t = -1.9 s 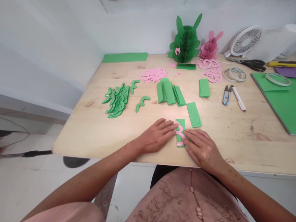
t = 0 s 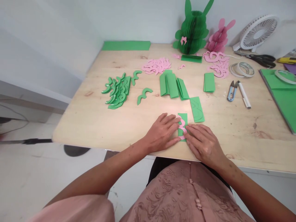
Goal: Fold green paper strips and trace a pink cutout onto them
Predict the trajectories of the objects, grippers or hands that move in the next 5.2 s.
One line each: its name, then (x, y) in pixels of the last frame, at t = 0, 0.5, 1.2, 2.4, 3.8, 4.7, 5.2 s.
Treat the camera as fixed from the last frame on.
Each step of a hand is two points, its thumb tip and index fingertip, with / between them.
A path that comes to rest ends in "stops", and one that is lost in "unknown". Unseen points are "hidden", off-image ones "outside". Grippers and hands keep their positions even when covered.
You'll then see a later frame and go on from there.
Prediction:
left hand: (181, 139)/(180, 127) (181, 138)/(180, 128) (176, 131)/(179, 129) (177, 132)/(179, 128) (180, 138)/(183, 129) stops
right hand: (188, 140)/(182, 135) (189, 140)/(182, 135) (190, 146)/(181, 141) (189, 146)/(182, 140) (190, 145)/(181, 141) (247, 103)/(240, 99) unknown

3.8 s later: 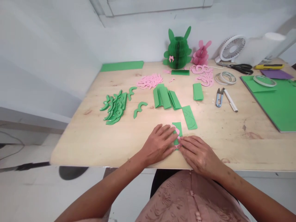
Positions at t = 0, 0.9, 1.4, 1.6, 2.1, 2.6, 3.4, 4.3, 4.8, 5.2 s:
white pen: (230, 100) (230, 100) (230, 100) (229, 100) (216, 110) (189, 121) (186, 122) (187, 123) (188, 124) (190, 124)
right hand: (185, 153)/(177, 150) (233, 107)/(227, 103) unknown

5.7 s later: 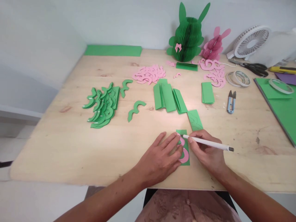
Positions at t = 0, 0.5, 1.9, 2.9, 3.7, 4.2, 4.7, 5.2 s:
white pen: (207, 142) (208, 143) (209, 146) (211, 152) (211, 156) (211, 158) stops
right hand: (190, 138)/(190, 141) (191, 139)/(190, 142) (192, 142)/(192, 145) (194, 145)/(194, 149) (195, 148)/(194, 151) stops

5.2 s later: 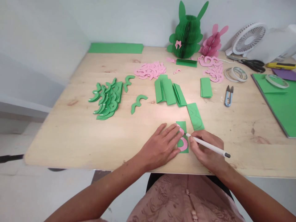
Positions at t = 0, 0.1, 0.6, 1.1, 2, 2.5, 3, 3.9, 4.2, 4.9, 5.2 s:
white pen: (207, 145) (207, 145) (207, 146) (207, 146) (209, 141) (209, 140) (209, 140) (211, 138) (211, 137) (215, 137) (214, 136)
right hand: (192, 137)/(191, 140) (192, 137)/(191, 140) (192, 138)/(191, 140) (192, 137)/(191, 140) (192, 137)/(192, 140) (192, 136)/(192, 140) (193, 137)/(192, 140) (194, 135)/(194, 138) (194, 134)/(194, 136) (197, 133)/(197, 136) (196, 132)/(196, 135)

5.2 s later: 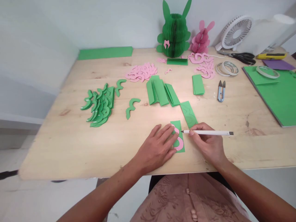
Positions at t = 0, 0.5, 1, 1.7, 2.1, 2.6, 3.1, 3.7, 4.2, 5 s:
white pen: (207, 133) (205, 132) (203, 133) (205, 136) (203, 136) (202, 135) (203, 137) (206, 139) (206, 140) (208, 142)
right hand: (190, 130)/(190, 134) (189, 130)/(189, 133) (189, 131)/(188, 133) (189, 135)/(189, 138) (188, 136)/(187, 139) (187, 135)/(187, 139) (188, 137)/(188, 140) (190, 138)/(189, 141) (190, 138)/(190, 141) (192, 140)/(191, 143)

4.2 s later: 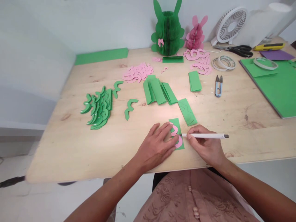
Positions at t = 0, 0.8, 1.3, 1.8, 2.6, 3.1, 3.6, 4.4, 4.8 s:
white pen: (204, 136) (206, 138) (206, 138) (208, 141) (210, 147) (211, 156) (204, 168) (197, 167) (203, 166)
right hand: (189, 135)/(189, 138) (190, 136)/(190, 139) (191, 137)/(190, 140) (192, 138)/(191, 142) (192, 145)/(192, 149) (191, 152)/(188, 150) (190, 154)/(181, 147) (189, 154)/(177, 146) (190, 154)/(181, 147)

